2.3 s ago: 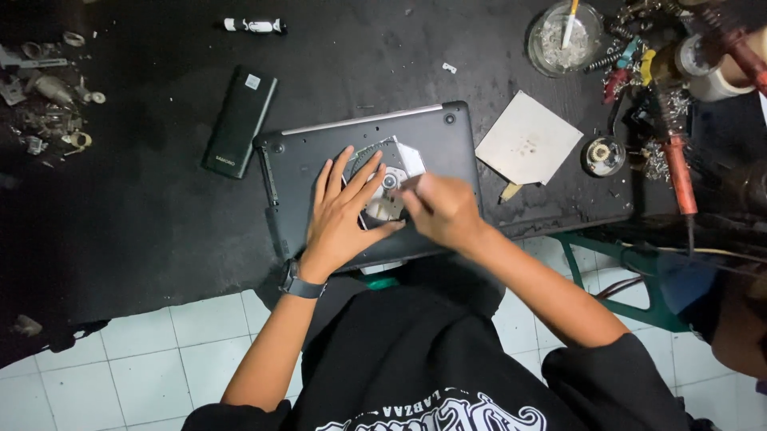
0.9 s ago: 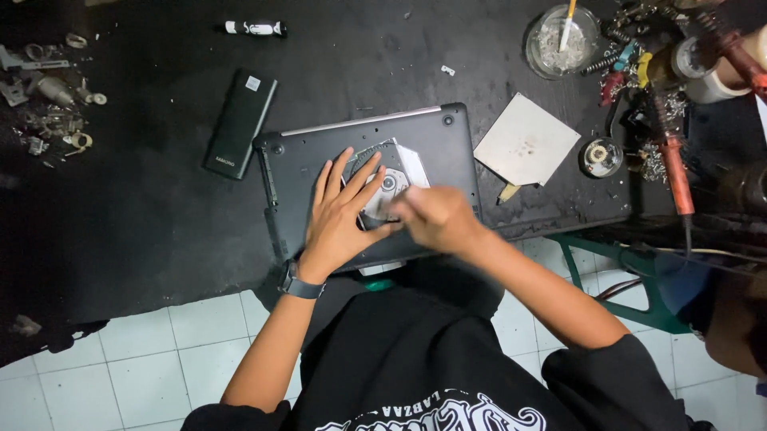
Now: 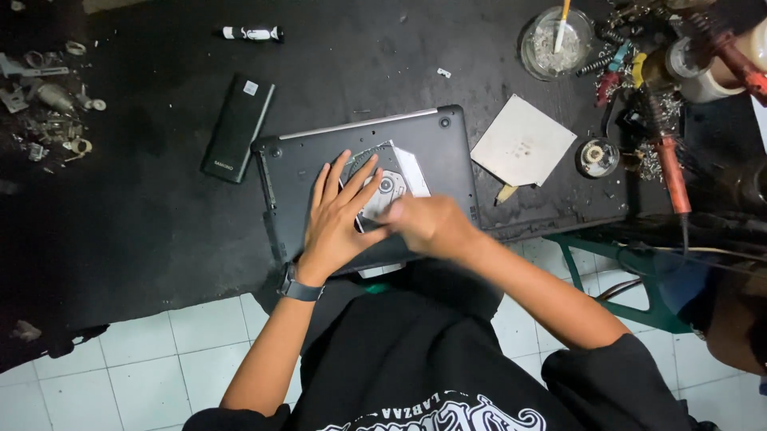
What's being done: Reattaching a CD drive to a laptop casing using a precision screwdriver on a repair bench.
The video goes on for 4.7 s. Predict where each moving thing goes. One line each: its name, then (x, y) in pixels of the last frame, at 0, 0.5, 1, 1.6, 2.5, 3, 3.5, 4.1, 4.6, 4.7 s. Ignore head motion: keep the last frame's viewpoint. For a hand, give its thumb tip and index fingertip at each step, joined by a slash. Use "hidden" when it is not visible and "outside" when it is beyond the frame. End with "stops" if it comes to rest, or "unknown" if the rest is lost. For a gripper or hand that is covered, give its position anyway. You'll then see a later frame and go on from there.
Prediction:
slim black pen-like tool: (393, 215) (447, 156) (430, 163) (421, 168) (429, 165) (424, 170) (423, 170) (422, 172) (429, 169) (430, 167)
left hand: (393, 232)/(383, 174) (389, 201)/(369, 157) (388, 185)/(365, 146) (387, 186)/(365, 147) (386, 185)/(365, 147) (381, 179)/(365, 148) (387, 187)/(365, 149) (387, 186)/(366, 148) (385, 185)/(366, 147) (380, 183)/(366, 148)
right hand: (383, 215)/(385, 214) (418, 153)/(426, 152) (401, 167)/(405, 168) (395, 169)/(400, 169) (401, 166)/(404, 169) (398, 170)/(405, 174) (396, 170)/(402, 173) (397, 171)/(402, 173) (403, 167)/(406, 172) (404, 166)/(407, 171)

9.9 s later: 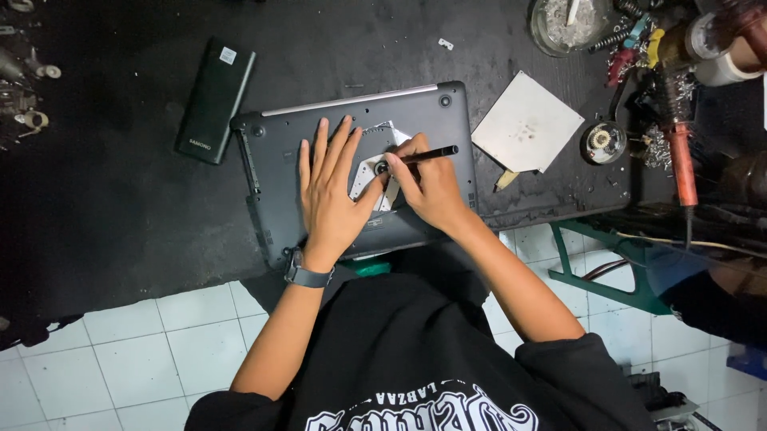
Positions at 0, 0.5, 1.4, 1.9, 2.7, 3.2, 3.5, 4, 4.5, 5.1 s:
slim black pen-like tool: (419, 157) (427, 151) (421, 155) (427, 150) (422, 153) (434, 146) (427, 150) (424, 153) (428, 152) (421, 156)
left hand: (384, 174)/(362, 131) (385, 176)/(362, 131) (384, 175)/(364, 131) (384, 175)/(363, 132) (382, 176)/(363, 132) (379, 169)/(363, 133) (386, 176)/(363, 132) (382, 175)/(363, 131) (367, 163)/(364, 131) (386, 178)/(364, 132)

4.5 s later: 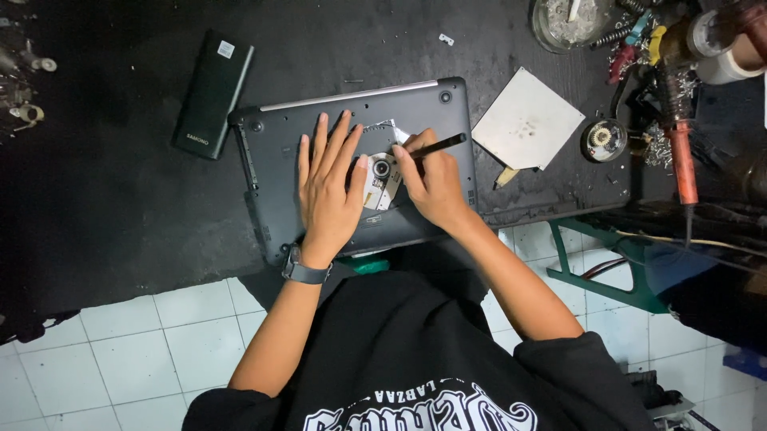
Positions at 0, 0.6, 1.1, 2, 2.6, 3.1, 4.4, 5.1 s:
left hand: (366, 159)/(363, 127) (386, 174)/(364, 128) (384, 172)/(364, 127) (385, 176)/(363, 128) (387, 173)/(363, 127) (368, 161)/(365, 129) (383, 172)/(364, 127) (385, 171)/(364, 128)

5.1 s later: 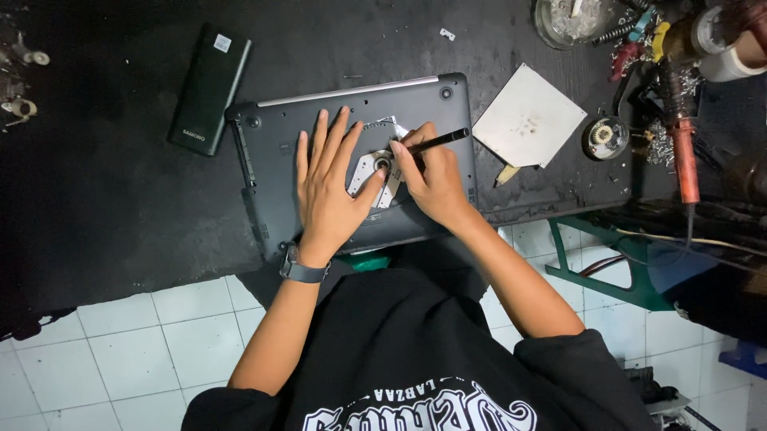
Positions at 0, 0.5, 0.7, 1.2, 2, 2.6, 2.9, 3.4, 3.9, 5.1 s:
slim black pen-like tool: (430, 144) (424, 148) (428, 145) (432, 142) (430, 144) (423, 150) (419, 155) (433, 142) (513, 148) (378, 251)
left hand: (384, 169)/(364, 125) (383, 170)/(364, 125) (379, 167)/(364, 125) (383, 170)/(364, 126) (382, 170)/(364, 124) (382, 169)/(364, 125) (383, 171)/(364, 124) (355, 157)/(364, 124) (362, 157)/(367, 131) (343, 255)/(354, 257)
right hand: (396, 145)/(403, 153) (391, 147)/(402, 156) (396, 146)/(403, 156) (398, 144)/(404, 151) (398, 146)/(407, 155) (392, 150)/(403, 156) (389, 152)/(401, 156) (402, 145)/(407, 156) (495, 141)/(481, 155) (407, 272)/(399, 230)

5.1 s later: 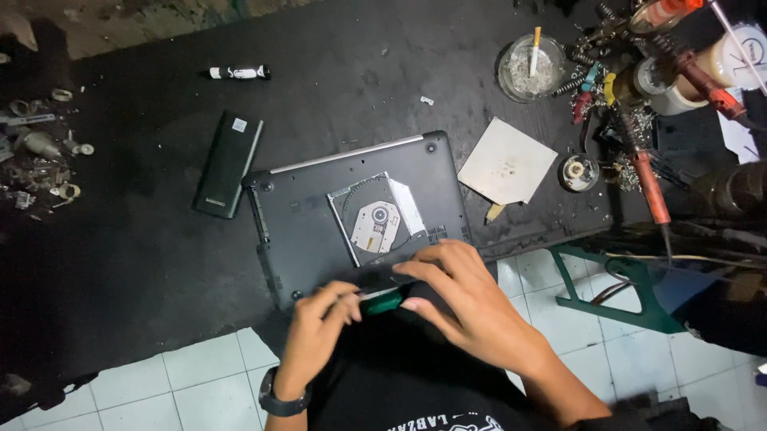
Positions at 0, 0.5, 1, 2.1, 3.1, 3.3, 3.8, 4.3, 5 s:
slim black pen-like tool: (381, 290) (337, 229) stops
left hand: (351, 298)/(362, 298) (316, 247)/(332, 244) (317, 247)/(331, 243) (318, 246)/(333, 245) (325, 252)/(334, 255) (325, 253)/(333, 255) (321, 247)/(336, 245) stops

